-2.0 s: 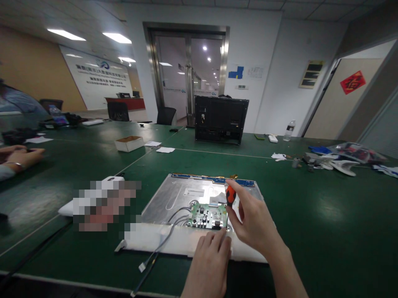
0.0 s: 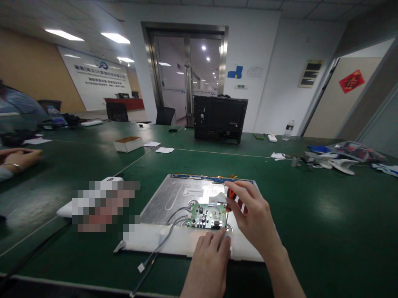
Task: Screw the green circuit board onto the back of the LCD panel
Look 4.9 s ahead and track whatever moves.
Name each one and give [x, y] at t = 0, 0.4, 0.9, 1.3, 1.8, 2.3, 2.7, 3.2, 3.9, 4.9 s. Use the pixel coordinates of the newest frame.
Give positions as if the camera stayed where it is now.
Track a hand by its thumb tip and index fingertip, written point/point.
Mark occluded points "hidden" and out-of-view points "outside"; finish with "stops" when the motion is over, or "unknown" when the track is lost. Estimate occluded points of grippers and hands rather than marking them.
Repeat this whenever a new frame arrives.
right hand: [233, 199]/[225, 184] [231, 199]/[232, 193] [234, 199]/[227, 187] [228, 199]/[230, 191] [233, 198]/[227, 187] [229, 201]/[230, 190] [233, 200]/[225, 185] [230, 204]/[228, 190] [234, 199]/[227, 186] [232, 200]/[229, 186]

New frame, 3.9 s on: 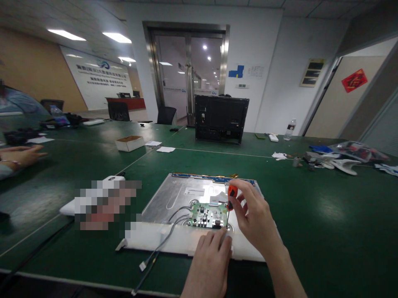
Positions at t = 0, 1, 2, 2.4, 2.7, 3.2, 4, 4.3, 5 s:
right hand: [235, 199]/[228, 186] [233, 200]/[230, 186] [229, 201]/[230, 191] [231, 201]/[226, 186] [231, 202]/[225, 185] [233, 200]/[223, 185] [231, 200]/[231, 193] stops

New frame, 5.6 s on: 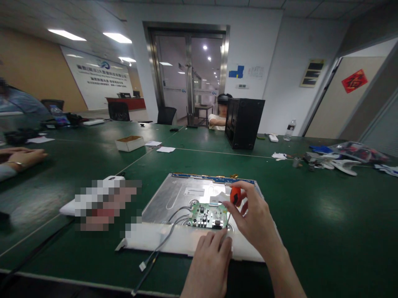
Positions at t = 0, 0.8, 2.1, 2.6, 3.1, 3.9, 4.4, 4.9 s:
left hand: [224, 253]/[234, 248] [228, 234]/[232, 224] [222, 230]/[228, 229] stops
right hand: [229, 201]/[232, 189] [230, 199]/[230, 195] [234, 199]/[234, 189] [234, 199]/[234, 184] [233, 199]/[231, 180] [234, 198]/[233, 182] [233, 197]/[233, 181] [230, 196]/[231, 180]

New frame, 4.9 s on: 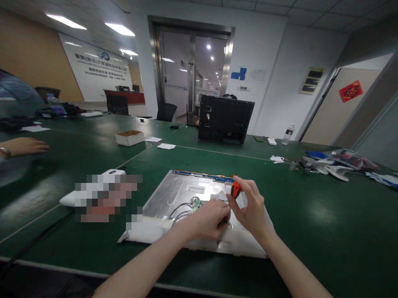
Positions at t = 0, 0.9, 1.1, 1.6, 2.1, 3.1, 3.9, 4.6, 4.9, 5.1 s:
orange-handled screwdriver: [235, 192] [235, 191] [236, 191] [236, 191] [236, 192] [236, 192] [240, 192] [256, 184] [253, 221] [254, 228]
left hand: [223, 226]/[226, 225] [224, 224]/[226, 225] [224, 225]/[228, 224] [225, 224]/[226, 224] [224, 224]/[226, 225] [224, 225]/[226, 226] [222, 227]/[228, 224] [196, 193]/[199, 188] [167, 214]/[170, 202] [163, 220]/[165, 205]
right hand: [231, 194]/[234, 178] [233, 196]/[234, 177] [234, 196]/[235, 177] [235, 197]/[236, 178] [234, 197]/[235, 179] [234, 197]/[235, 179] [237, 196]/[240, 178] [253, 188]/[249, 178] [251, 220]/[248, 221] [255, 230]/[246, 218]

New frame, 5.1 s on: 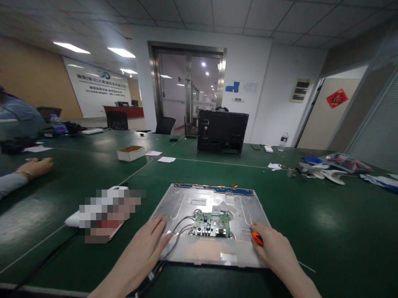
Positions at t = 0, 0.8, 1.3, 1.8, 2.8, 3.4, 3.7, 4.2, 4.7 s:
orange-handled screwdriver: [258, 239] [258, 239] [277, 225] [297, 224] hidden [312, 215] [316, 216] [342, 234] [321, 221]
LCD panel with green circuit board: [208, 220] [213, 221] [246, 226] [275, 229] [302, 229] [321, 228] [325, 228] [329, 227] [340, 228]
left hand: [169, 236]/[169, 220] [173, 242]/[173, 222] [210, 254]/[204, 225] [253, 261]/[237, 228] [294, 261]/[268, 226] [316, 257]/[285, 224] [318, 257]/[290, 225] [310, 262]/[297, 236] [322, 264]/[300, 231]
right hand: [258, 241]/[249, 230] [260, 240]/[256, 239] [270, 220]/[277, 232] [288, 220]/[290, 224] unknown

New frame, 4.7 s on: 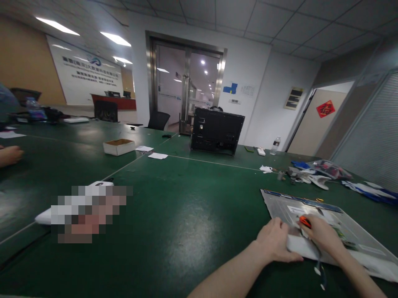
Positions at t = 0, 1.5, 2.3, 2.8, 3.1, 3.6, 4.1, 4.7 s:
orange-handled screwdriver: [306, 223] [336, 229] [239, 259] outside [200, 279] [262, 254] [248, 259] [229, 242]
LCD panel with green circuit board: [323, 229] [370, 234] [294, 244] [241, 245] [226, 242] [203, 240] [192, 240] [193, 240]
left hand: [305, 264]/[287, 232] [252, 286]/[257, 282] [232, 247]/[230, 225] [211, 213]/[214, 213] [198, 223]/[198, 209] [177, 218]/[182, 204] [170, 212]/[174, 210] [159, 245]/[162, 247]
right hand: [296, 220]/[298, 224] [335, 231]/[334, 237] [241, 259]/[240, 248] outside/[168, 260] unknown

